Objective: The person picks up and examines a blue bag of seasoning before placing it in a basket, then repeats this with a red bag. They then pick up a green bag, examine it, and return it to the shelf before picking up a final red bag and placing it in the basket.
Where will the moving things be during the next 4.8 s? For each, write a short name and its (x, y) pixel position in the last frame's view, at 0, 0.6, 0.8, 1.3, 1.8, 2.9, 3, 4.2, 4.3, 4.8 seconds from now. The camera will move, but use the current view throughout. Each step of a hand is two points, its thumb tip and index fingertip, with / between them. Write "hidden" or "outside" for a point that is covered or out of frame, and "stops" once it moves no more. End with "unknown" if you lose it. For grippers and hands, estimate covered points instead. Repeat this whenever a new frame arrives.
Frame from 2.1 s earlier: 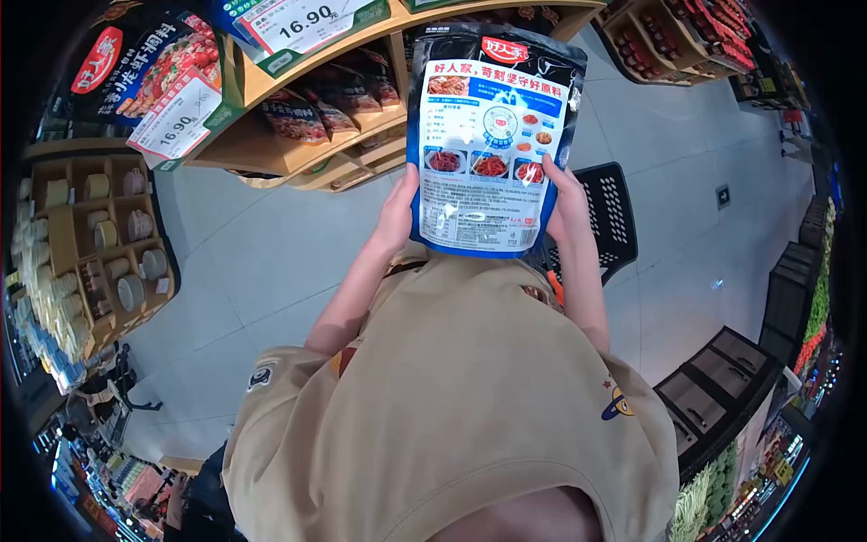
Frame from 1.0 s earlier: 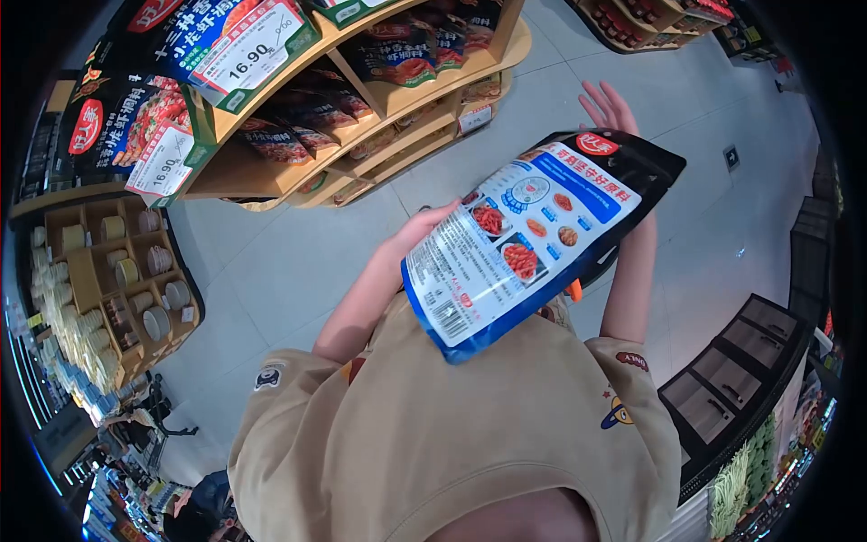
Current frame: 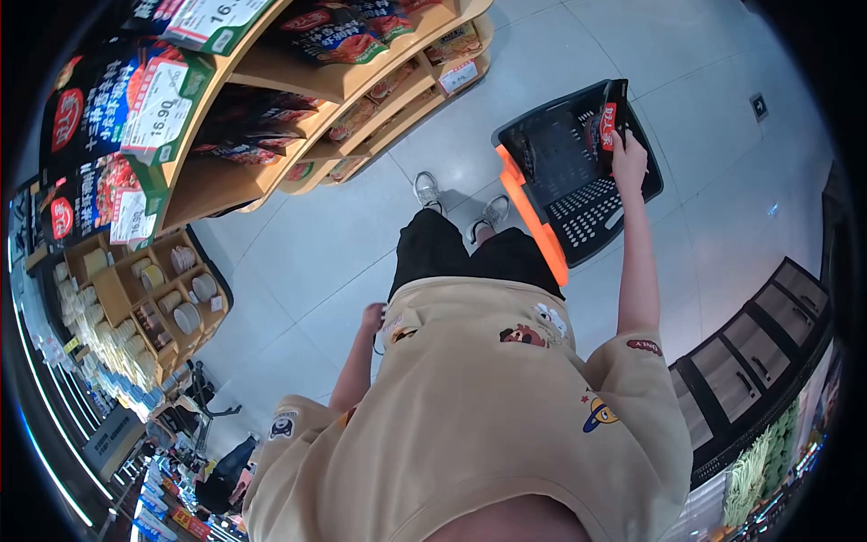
green-trimmed thirteen-spice seasoning bag: (608, 125) (538, 172) (533, 179) (529, 163) hidden hidden hidden hidden hidden hidden
red-trimmed spicy crayfish seasoning bag: (160, 14) (160, 14) (160, 14) (160, 14) (160, 14) hidden hidden (144, 137) (147, 131) (167, 109)
left hand: (384, 305)/(387, 305) (374, 345)/(376, 350) (371, 348)/(374, 350) (368, 319)/(372, 320) (337, 254)/(343, 253) (259, 189)/(265, 179) (251, 188)/(258, 178) (164, 193)/(183, 170) (161, 196)/(179, 172) (168, 183)/(186, 160)
right hand: (615, 131)/(618, 135) (546, 186)/(553, 187) (540, 189)/(542, 190) (537, 167)/(534, 171) (456, 63)/(453, 67) unknown

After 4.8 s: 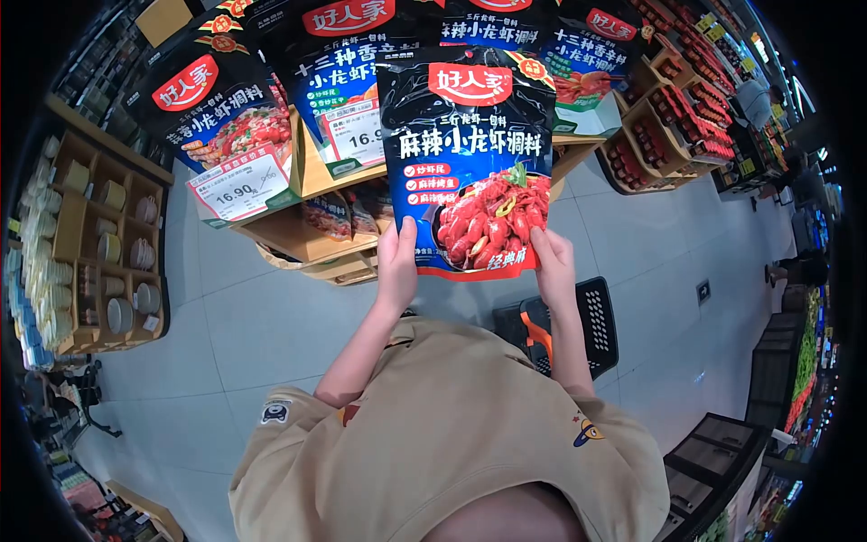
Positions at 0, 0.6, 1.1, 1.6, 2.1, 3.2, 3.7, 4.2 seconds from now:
red-trimmed spicy crayfish seasoning bag: (467, 165) (471, 162) (527, 177) (501, 189) (490, 193) (479, 212) (486, 208) (484, 207)
left hand: (406, 215)/(429, 212) (430, 238)/(441, 231) (450, 243)/(455, 220) (455, 236)/(459, 213) unknown
right hand: (535, 229)/(515, 232) (475, 270)/(495, 226) (538, 270)/(543, 234) unknown

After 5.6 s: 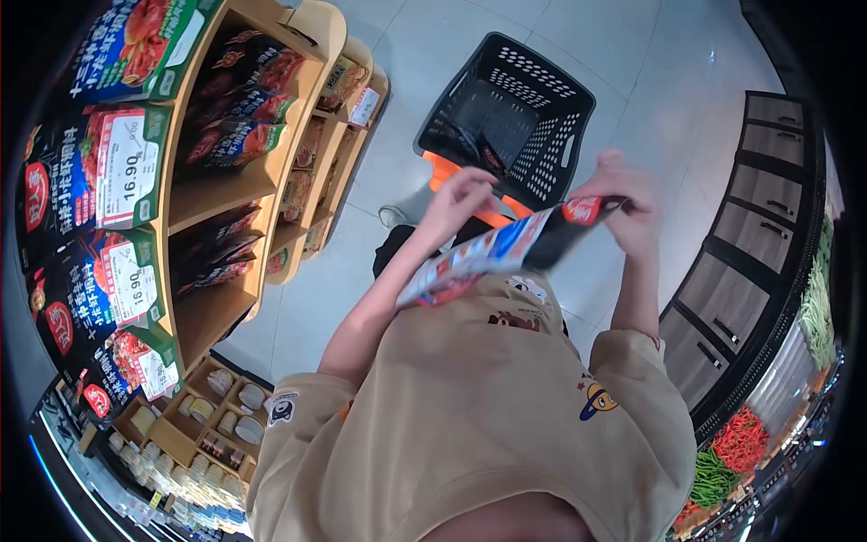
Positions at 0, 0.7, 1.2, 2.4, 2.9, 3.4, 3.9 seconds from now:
red-trimmed spicy crayfish seasoning bag: (508, 247) (526, 114) (496, 148) hidden hidden hidden hidden
green-trimmed thirteen-spice seasoning bag: (92, 301) (92, 301) (92, 301) (92, 301) (91, 301) (59, 390) (147, 375)
left hand: (489, 198)/(492, 190) (472, 189)/(469, 192) (469, 194)/(466, 188) (323, 299)/(323, 285) (279, 349)/(275, 341) (227, 369)/(213, 360) (179, 408)/(175, 383)
right hand: (588, 200)/(579, 191) (539, 125)/(541, 128) (504, 169)/(504, 169) (162, 244)/(152, 237) (70, 291)/(71, 279) unknown

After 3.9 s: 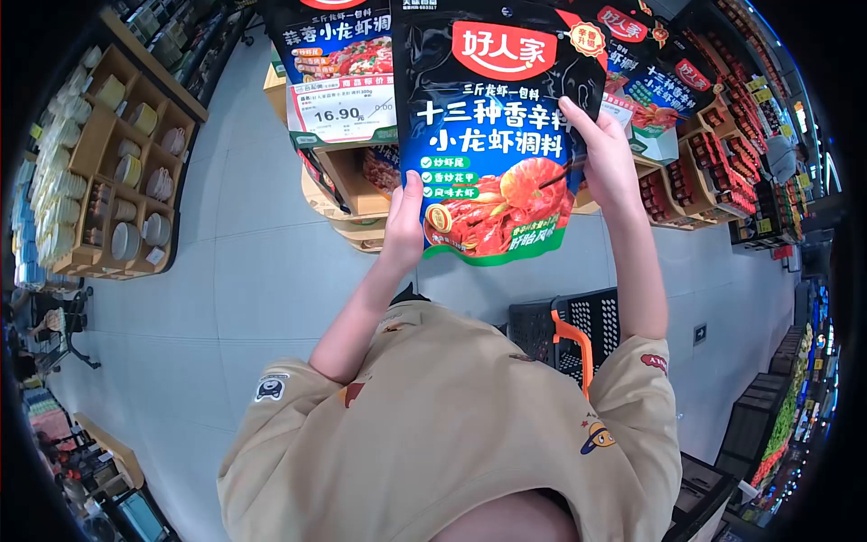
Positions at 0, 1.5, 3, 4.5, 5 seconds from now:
green-trimmed thirteen-spice seasoning bag: (494, 135) (479, 166) (380, 235) (377, 248) (380, 245)
left hand: (412, 172)/(443, 168) (403, 203)/(437, 194) (439, 214)/(459, 235) (425, 229)/(446, 241) (422, 226)/(457, 230)
right hand: (565, 102)/(553, 104) (506, 265)/(505, 238) (420, 349)/(401, 342) (454, 314)/(471, 285) (458, 310)/(474, 281)

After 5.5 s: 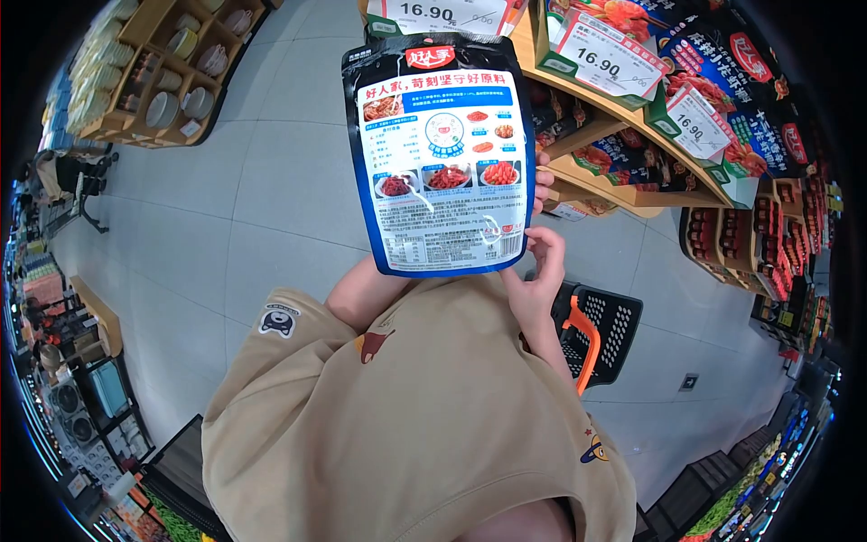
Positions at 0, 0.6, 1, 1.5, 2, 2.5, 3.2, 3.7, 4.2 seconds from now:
green-trimmed thirteen-spice seasoning bag: (442, 156) (450, 157) (462, 158) (499, 167) (613, 266) (662, 342) (619, 328) (602, 308) (598, 305)
left hand: (496, 147)/(541, 163) (508, 152)/(545, 166) (523, 154)/(546, 176) (529, 160)/(548, 183) (591, 190)/(587, 198) (636, 277)/(629, 278) (406, 322)/(404, 318) (436, 327)/(435, 328) (454, 302)/(453, 303)
right hand: (499, 256)/(527, 232) (503, 255)/(533, 231) (513, 257)/(543, 234) (575, 262)/(582, 242) (647, 306)/(633, 286) (657, 351)/(656, 343) (620, 331)/(617, 331) (595, 317)/(592, 317) (571, 314)/(567, 311)

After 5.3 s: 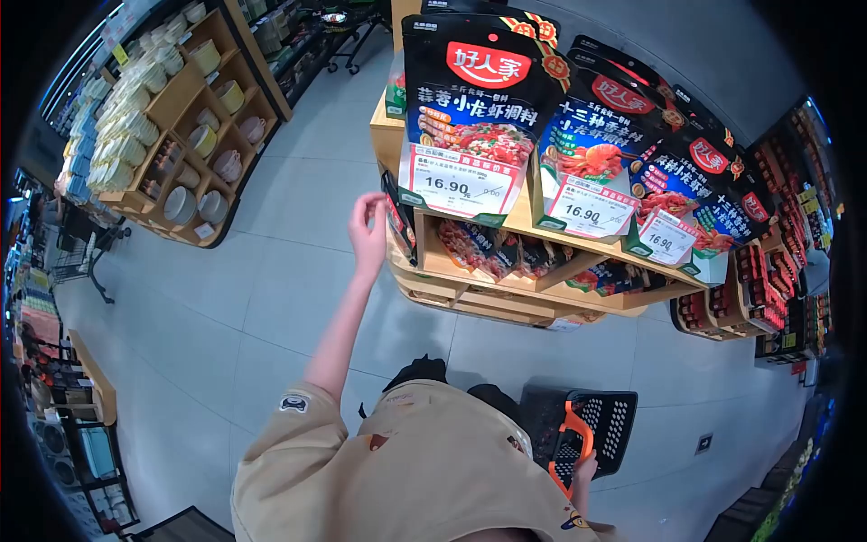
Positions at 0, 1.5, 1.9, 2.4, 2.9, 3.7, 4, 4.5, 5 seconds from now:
orange-trimmed garlic seasoning bag: (477, 108) (403, 94) (467, 232) (435, 291) (446, 301) (450, 307) (436, 332) (391, 361) (391, 357)
left hand: (384, 205)/(385, 199) (318, 79)/(338, 72) (388, 228)/(410, 223) (358, 285)/(383, 284) (374, 292)/(397, 291) (380, 297)/(407, 297) (399, 293)/(414, 294) unknown
right hand: (582, 458)/(591, 452) (573, 434)/(579, 431) (490, 370)/(499, 318) (469, 369)/(463, 335) (477, 374)/(471, 346) (477, 378)/(480, 353) (453, 406)/(455, 390) (417, 433)/(401, 422) (417, 433)/(401, 422)

